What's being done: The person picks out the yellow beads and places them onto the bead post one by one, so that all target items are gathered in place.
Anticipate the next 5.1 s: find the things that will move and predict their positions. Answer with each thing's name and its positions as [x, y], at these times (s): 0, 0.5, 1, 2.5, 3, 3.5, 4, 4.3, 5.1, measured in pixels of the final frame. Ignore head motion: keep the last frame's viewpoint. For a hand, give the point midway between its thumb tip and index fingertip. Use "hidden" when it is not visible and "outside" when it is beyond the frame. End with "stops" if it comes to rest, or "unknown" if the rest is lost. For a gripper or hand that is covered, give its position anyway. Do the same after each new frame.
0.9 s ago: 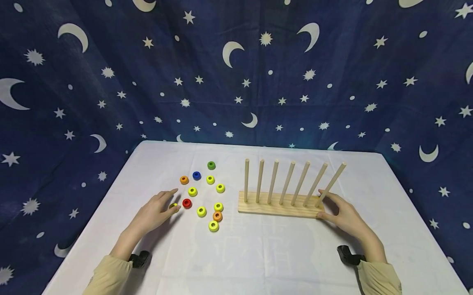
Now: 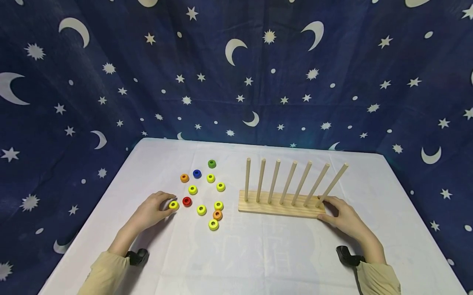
yellow bead: [174, 205] [173, 205] [173, 202] [180, 177] [183, 168] [189, 163] [197, 159] [203, 157] [225, 155]
left hand: [176, 205] [175, 208] [174, 204] [181, 179] [183, 169] [191, 164] [200, 160] [206, 158] [228, 156]

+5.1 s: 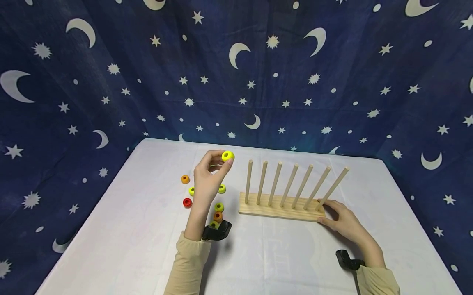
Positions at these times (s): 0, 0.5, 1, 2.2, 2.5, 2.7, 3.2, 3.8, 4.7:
yellow bead: [228, 157] [241, 158] [246, 158] [251, 163] [246, 201] stops
left hand: [231, 157] [245, 159] [249, 158] [254, 163] [252, 161] [250, 160] [244, 162] [234, 174] [215, 195]

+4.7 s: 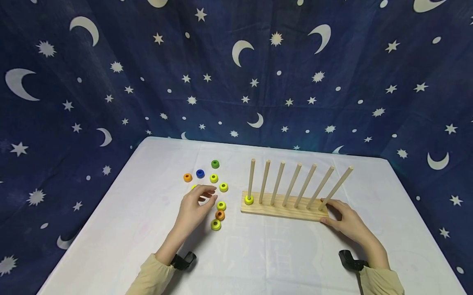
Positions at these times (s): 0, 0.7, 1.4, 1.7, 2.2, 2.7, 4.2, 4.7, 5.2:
yellow bead: [202, 209] [202, 209] [204, 209] [204, 210] [204, 210] [204, 210] [208, 192] [213, 182] [220, 173]
left hand: [217, 194] [208, 207] [208, 212] [207, 211] [206, 213] [206, 213] [211, 193] [216, 184] [223, 174]

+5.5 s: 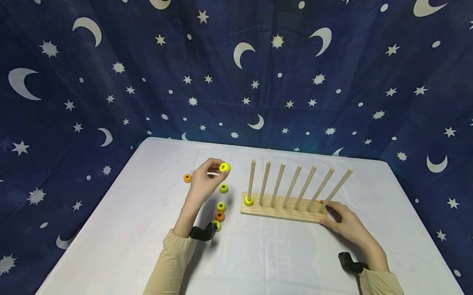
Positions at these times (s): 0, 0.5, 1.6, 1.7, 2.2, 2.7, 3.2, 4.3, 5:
yellow bead: [225, 168] [227, 165] [237, 166] [237, 165] [245, 159] [251, 157] [253, 158] [249, 199] [249, 199]
left hand: [227, 169] [229, 166] [239, 167] [240, 166] [248, 158] [253, 157] [256, 159] [254, 164] [230, 159]

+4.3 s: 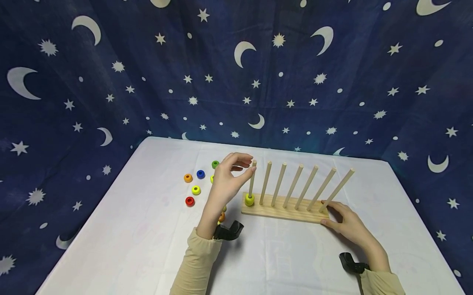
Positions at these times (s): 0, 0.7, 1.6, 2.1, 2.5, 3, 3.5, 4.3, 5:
left hand: [255, 164] [231, 159] [198, 172] [193, 180] [194, 185] [196, 188] [197, 191] [196, 190] [195, 187]

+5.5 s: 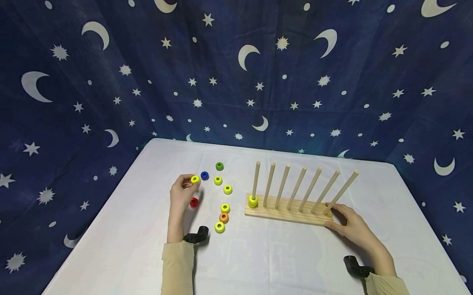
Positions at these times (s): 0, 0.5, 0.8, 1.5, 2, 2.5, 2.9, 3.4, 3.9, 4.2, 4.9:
yellow bead: [195, 179] [196, 173] [201, 171] [210, 168] [222, 167] [239, 163] [250, 161] [255, 161] stops
left hand: [197, 180] [198, 173] [203, 171] [213, 169] [225, 167] [243, 164] [254, 162] [259, 161] stops

